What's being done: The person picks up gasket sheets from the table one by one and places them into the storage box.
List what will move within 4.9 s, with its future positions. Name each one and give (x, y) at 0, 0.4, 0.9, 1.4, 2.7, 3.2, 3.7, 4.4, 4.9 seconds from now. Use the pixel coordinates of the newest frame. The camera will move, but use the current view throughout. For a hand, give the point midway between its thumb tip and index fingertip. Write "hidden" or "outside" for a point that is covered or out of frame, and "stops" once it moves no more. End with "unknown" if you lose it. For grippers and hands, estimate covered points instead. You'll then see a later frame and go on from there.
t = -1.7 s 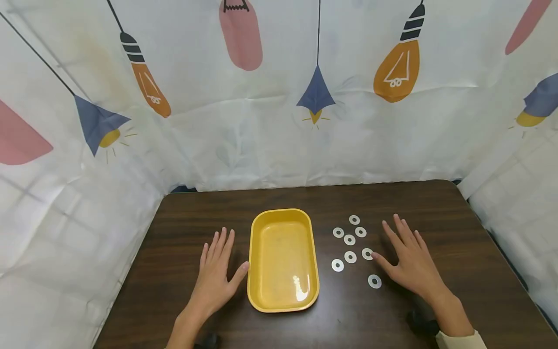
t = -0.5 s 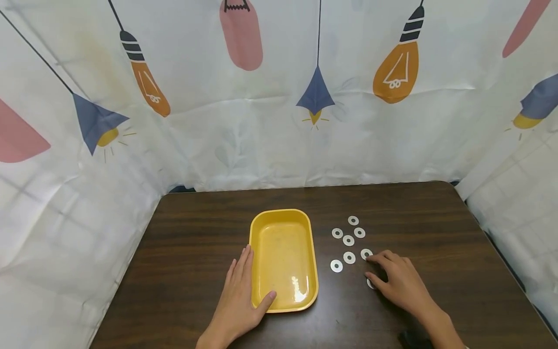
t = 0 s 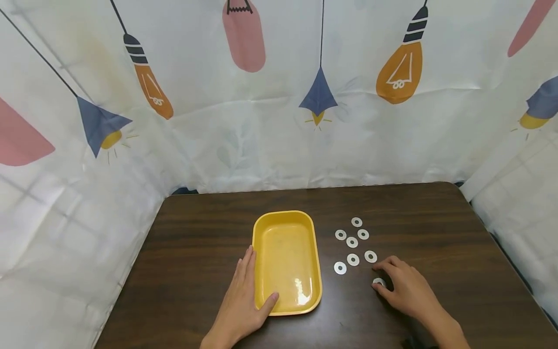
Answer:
silver ring gasket: (378, 284) (378, 284) (379, 289) (378, 289) (371, 281) (363, 269) (351, 259) (342, 252) (332, 245)
right hand: (366, 281) (369, 292) (370, 297) (373, 297) (364, 286) (356, 273) (344, 264) (335, 256) (325, 251)

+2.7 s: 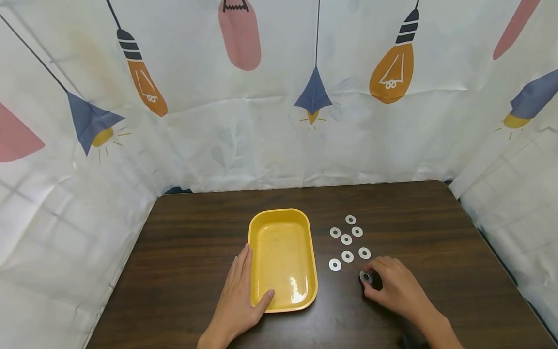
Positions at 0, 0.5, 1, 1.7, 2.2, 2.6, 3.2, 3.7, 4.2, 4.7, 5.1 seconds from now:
silver ring gasket: (365, 277) (357, 266) (346, 256) (337, 249) (327, 242) (316, 238) (304, 233) (297, 234) (292, 236) (294, 244) (302, 244)
right hand: (359, 282) (351, 270) (339, 261) (330, 253) (320, 248) (308, 243) (295, 238) (289, 238) (284, 239) (286, 235) (307, 232)

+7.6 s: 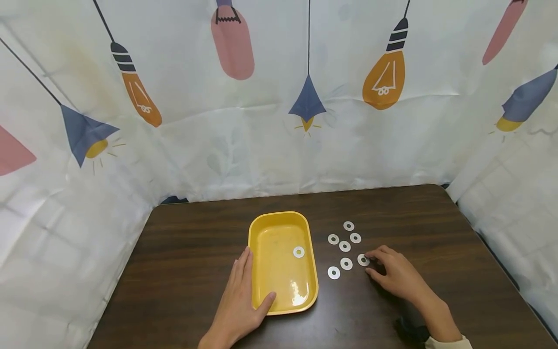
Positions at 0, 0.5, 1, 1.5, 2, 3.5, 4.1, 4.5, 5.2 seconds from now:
silver ring gasket: (364, 260) (361, 264) (356, 263) (355, 264) (357, 264) (359, 265) (359, 266) (357, 262) (347, 257)
right hand: (360, 267) (357, 271) (350, 268) (347, 268) (351, 270) (353, 270) (352, 270) (351, 268) (341, 260)

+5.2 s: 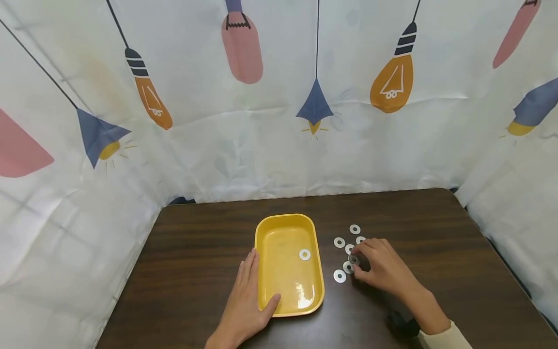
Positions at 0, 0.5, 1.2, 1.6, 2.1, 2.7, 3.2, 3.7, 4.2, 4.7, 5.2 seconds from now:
silver ring gasket: (354, 260) (346, 251) (325, 243) (316, 242) (309, 239) (300, 236) (295, 236) (291, 242) (288, 235) stops
right hand: (348, 263) (340, 256) (318, 248) (305, 247) (301, 245) (292, 241) (286, 240) (281, 238) (301, 237) (321, 245) (331, 257)

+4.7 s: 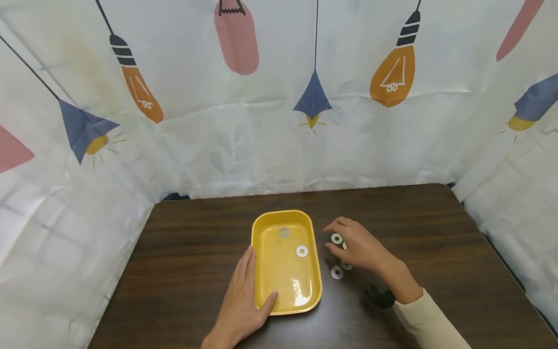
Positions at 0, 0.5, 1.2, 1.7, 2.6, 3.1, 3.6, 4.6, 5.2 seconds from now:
right hand: (319, 243) (328, 254) (339, 267) (339, 269) (341, 272) stops

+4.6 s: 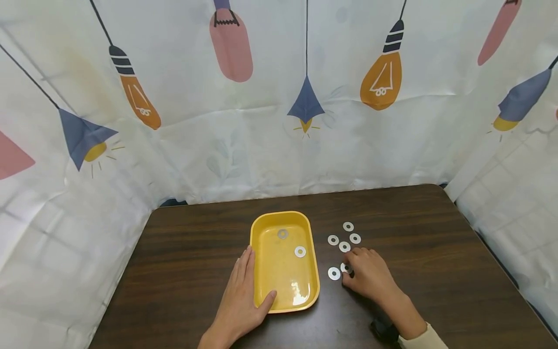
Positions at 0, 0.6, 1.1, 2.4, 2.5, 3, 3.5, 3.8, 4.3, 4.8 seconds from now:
silver ring gasket: (345, 268) (346, 268) (347, 268) (337, 258) (336, 257) (332, 253) (324, 247) (319, 243) (310, 238) (305, 235)
right hand: (339, 273) (340, 272) (340, 271) (330, 262) (328, 261) (323, 258) (316, 251) (311, 248) (302, 243) (297, 239)

